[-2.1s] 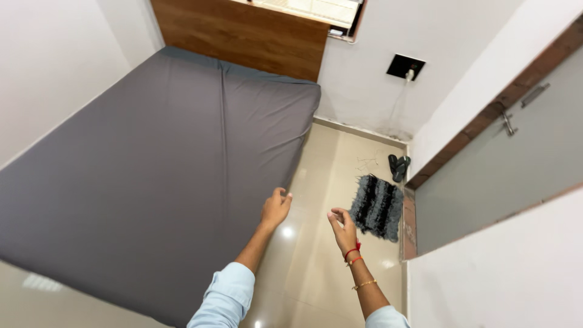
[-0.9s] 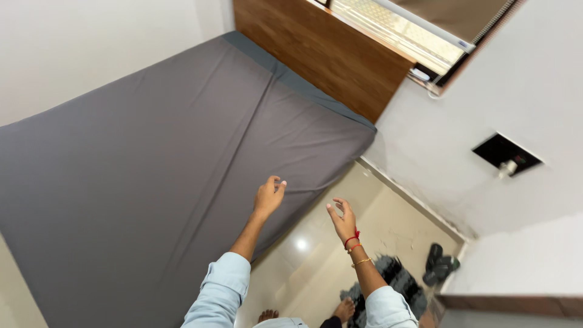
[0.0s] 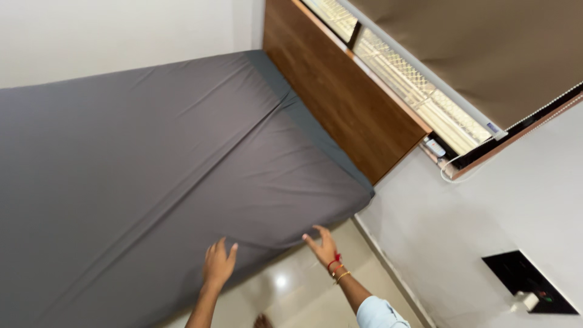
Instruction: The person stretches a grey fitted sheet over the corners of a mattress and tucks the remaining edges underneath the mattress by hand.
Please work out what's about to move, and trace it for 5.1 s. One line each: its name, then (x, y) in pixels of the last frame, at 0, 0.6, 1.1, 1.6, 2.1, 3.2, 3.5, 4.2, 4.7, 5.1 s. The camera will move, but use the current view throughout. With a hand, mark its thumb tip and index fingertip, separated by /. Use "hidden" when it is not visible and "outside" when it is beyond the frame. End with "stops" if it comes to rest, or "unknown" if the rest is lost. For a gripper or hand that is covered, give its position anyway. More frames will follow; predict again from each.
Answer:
grey fitted sheet: (155, 178) (155, 178) (206, 169) (204, 179) (202, 182) (207, 179) (207, 182) (221, 176) (226, 170) (236, 166)
left hand: (236, 246)/(223, 237) (251, 229)/(240, 220) (247, 210)/(239, 201) (244, 206)/(239, 203) (243, 213)/(242, 213) (251, 232)/(250, 230) (251, 234)/(250, 228) (276, 220)/(275, 198) stops
right hand: (305, 238)/(315, 227) (294, 215)/(296, 199) (289, 199)/(289, 190) (292, 187)/(295, 187) (293, 185)/(295, 187) (296, 191)/(299, 187) (292, 208)/(295, 200) (312, 191)/(320, 187) (336, 183)/(336, 187) (346, 169)/(348, 174)

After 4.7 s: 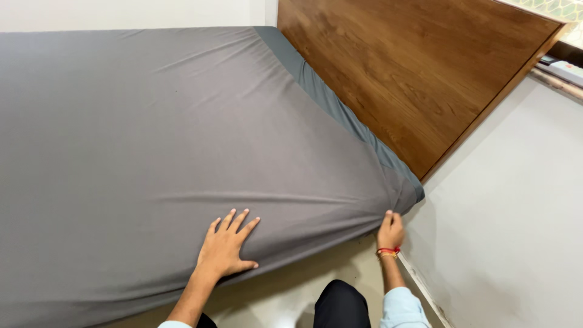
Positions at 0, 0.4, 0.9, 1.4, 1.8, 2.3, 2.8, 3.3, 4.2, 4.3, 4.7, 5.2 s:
grey fitted sheet: (178, 155) (198, 151) (210, 147) (192, 161) (180, 168) (164, 178) (149, 178) (140, 179) (144, 174) (143, 175) (143, 175) (132, 178)
left hand: (256, 267)/(257, 217) (257, 269)/(258, 218) (256, 267)/(257, 216) (258, 270)/(261, 220) (264, 272)/(266, 223) (270, 267)/(269, 221) (259, 261)/(255, 226) (193, 280)/(196, 276) (193, 278)/(184, 269) (186, 274)/(184, 270) (180, 269)/(180, 266) (179, 269)/(177, 266)
right hand: (387, 207)/(385, 216) (404, 185)/(407, 195) (412, 193)/(418, 193) (421, 208)/(416, 214) (423, 211)/(423, 214) (313, 238)/(314, 222) (300, 232)/(304, 231) (288, 242)/(288, 238) (260, 256)/(258, 257) (264, 249)/(255, 251) (270, 243)/(252, 241) (274, 238)/(250, 229)

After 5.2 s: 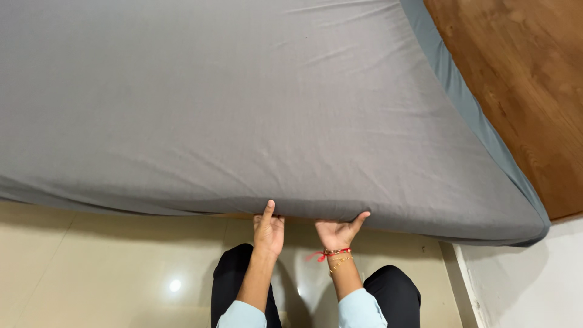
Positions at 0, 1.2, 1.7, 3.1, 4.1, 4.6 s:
grey fitted sheet: (255, 105) (317, 126) (368, 121) (381, 130) (437, 151) (426, 141)
left hand: (272, 203)/(268, 199) (371, 248)/(363, 234) (396, 220)/(394, 214) (449, 243)/(442, 238) (497, 239)/(551, 221) (502, 240)/(555, 223)
right hand: (368, 212)/(341, 192) (463, 236)/(449, 237) (457, 212)/(446, 202) (471, 218)/(481, 222) (522, 230)/(513, 224) (512, 235)/(528, 229)

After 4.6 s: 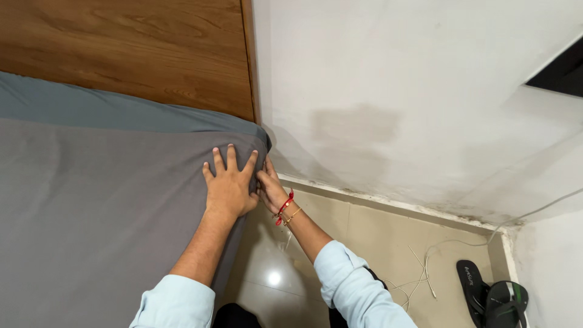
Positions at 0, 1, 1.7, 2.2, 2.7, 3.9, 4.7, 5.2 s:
grey fitted sheet: (105, 205) (94, 202) (129, 194) (114, 191) (98, 186) (70, 194) (62, 218) outside
left hand: (252, 196)/(254, 151) (254, 188)/(256, 147) (261, 175)/(263, 144) (268, 169)/(267, 139) (268, 161)/(260, 128) (223, 133)/(215, 117) (215, 131)/(210, 131) outside/(178, 298)
right hand: (257, 173)/(260, 152) (274, 161)/(254, 159) (268, 173)/(265, 168) (271, 162)/(261, 164) (272, 150)/(271, 139) (233, 140)/(250, 133) (228, 183)/(217, 169) (231, 187)/(214, 172)

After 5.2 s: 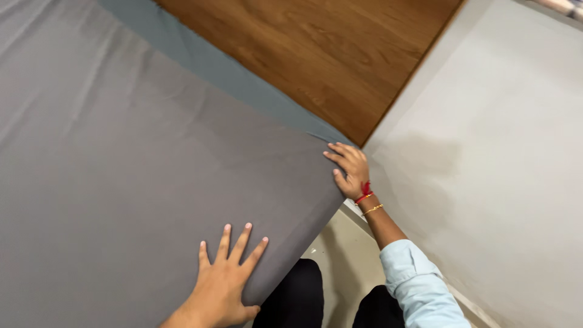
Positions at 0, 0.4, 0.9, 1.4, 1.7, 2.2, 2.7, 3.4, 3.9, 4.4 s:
grey fitted sheet: (141, 155) (77, 205) outside outside outside outside outside outside outside outside
left hand: (256, 308)/(267, 235) (235, 308)/(249, 239) (211, 315)/(207, 264) outside outside outside outside outside outside outside
right hand: (334, 173)/(327, 155) (293, 227)/(288, 200) (250, 271)/(239, 250) (248, 259)/(254, 247) (238, 272)/(259, 245) (241, 246)/(234, 245) (244, 232)/(231, 227) (201, 257)/(199, 263) outside outside

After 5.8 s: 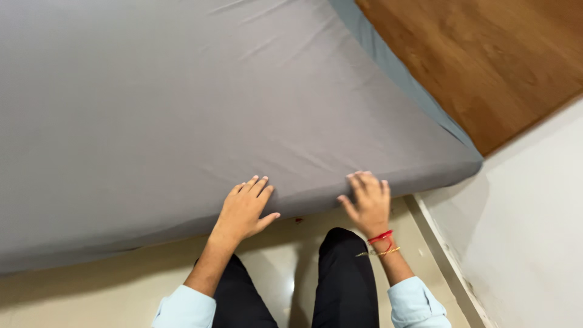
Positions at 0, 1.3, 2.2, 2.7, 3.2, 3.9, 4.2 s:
grey fitted sheet: (205, 109) (240, 119) (175, 120) (121, 81) (83, 124) (54, 143) (65, 133)
left hand: (276, 214)/(269, 186) (287, 225)/(272, 199) (258, 229)/(246, 202) (30, 199)/(40, 159) (89, 233)/(81, 204) (86, 241)/(88, 225) (85, 222)/(81, 208)
right hand: (344, 195)/(357, 175) (435, 191)/(430, 192) (256, 238)/(253, 205) (162, 206)/(163, 165) (157, 258)/(173, 238) (131, 255)/(130, 253) (119, 254)/(118, 240)

